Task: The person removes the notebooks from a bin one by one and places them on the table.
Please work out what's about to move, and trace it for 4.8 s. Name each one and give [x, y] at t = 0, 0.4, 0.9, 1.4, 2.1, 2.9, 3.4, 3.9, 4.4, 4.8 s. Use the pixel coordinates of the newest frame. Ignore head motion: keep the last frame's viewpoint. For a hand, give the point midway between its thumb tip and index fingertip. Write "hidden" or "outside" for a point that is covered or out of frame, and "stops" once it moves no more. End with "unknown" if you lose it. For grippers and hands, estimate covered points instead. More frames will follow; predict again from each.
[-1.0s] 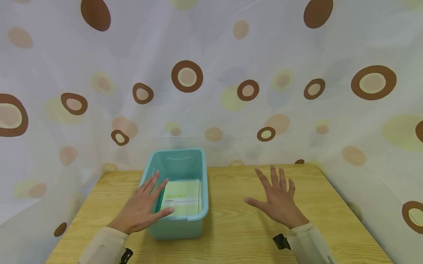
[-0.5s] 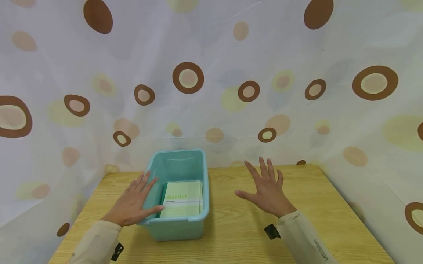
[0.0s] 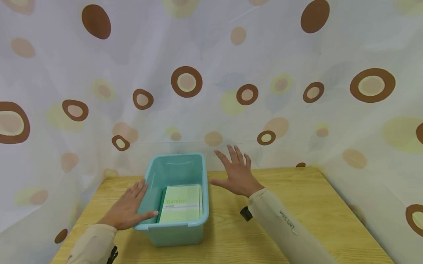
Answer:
light green Gambol notebook: [180, 205] [180, 205] [180, 205] [180, 205] [170, 206] [170, 207] [171, 205] [172, 203] stops
right hand: [218, 164] [194, 160] [173, 165] [169, 175] [174, 194] [173, 193] [171, 186] [169, 184] [168, 182] [166, 179]

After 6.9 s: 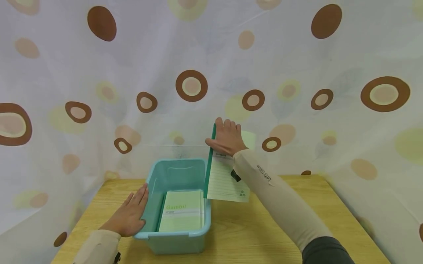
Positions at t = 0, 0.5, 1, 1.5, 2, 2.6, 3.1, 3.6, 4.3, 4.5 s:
light green Gambol notebook: [229, 164] [240, 180] [242, 193] [243, 199] [241, 200] stops
right hand: [218, 134] [225, 151] [226, 166] [227, 176] [226, 178] [225, 179] [225, 179] [219, 166] [198, 154] [191, 156]

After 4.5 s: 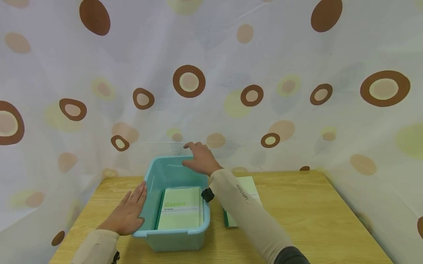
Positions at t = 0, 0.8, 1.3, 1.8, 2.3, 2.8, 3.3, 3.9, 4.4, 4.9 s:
light green Gambol notebook: [179, 208] [179, 208] [179, 208] [179, 208] [179, 208] [167, 209] [170, 210] [171, 207] stops
right hand: [189, 154] [173, 171] [172, 172] [175, 184] unknown

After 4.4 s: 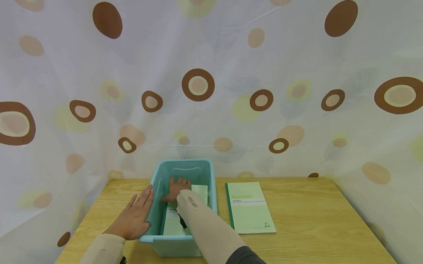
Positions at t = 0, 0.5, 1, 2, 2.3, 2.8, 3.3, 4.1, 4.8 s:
light green Gambol notebook: [181, 212] [181, 212] [181, 211] [184, 194] [186, 182] [220, 172] [262, 179] [294, 201] [299, 210]
right hand: [173, 187] [173, 187] [172, 184] [171, 160] [173, 145] [204, 133] [245, 146] [272, 170] [275, 180]

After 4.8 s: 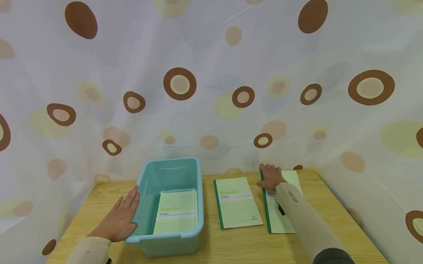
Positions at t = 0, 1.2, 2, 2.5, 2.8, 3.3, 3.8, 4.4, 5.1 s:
light green Gambol notebook: [175, 212] [175, 212] [175, 212] [175, 212] [175, 212] [175, 212] [175, 212] [175, 212] [152, 205]
right hand: [261, 174] [255, 178] [224, 165] [186, 165] [174, 168] [167, 175] [164, 181] [169, 204] [170, 204]

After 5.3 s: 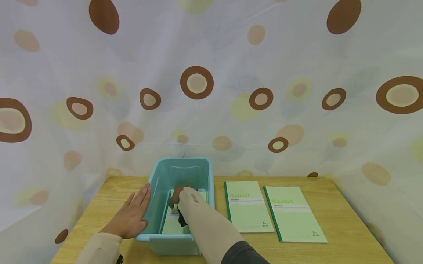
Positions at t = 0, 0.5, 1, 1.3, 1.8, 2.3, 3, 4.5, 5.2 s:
light green Gambol notebook: [176, 214] [178, 214] [179, 211] [180, 211] [180, 211] [181, 209] [183, 203] [234, 205] [259, 237]
right hand: [180, 196] [176, 189] [171, 185] [171, 186] [170, 186] [170, 185] [170, 166] [213, 152] [235, 192]

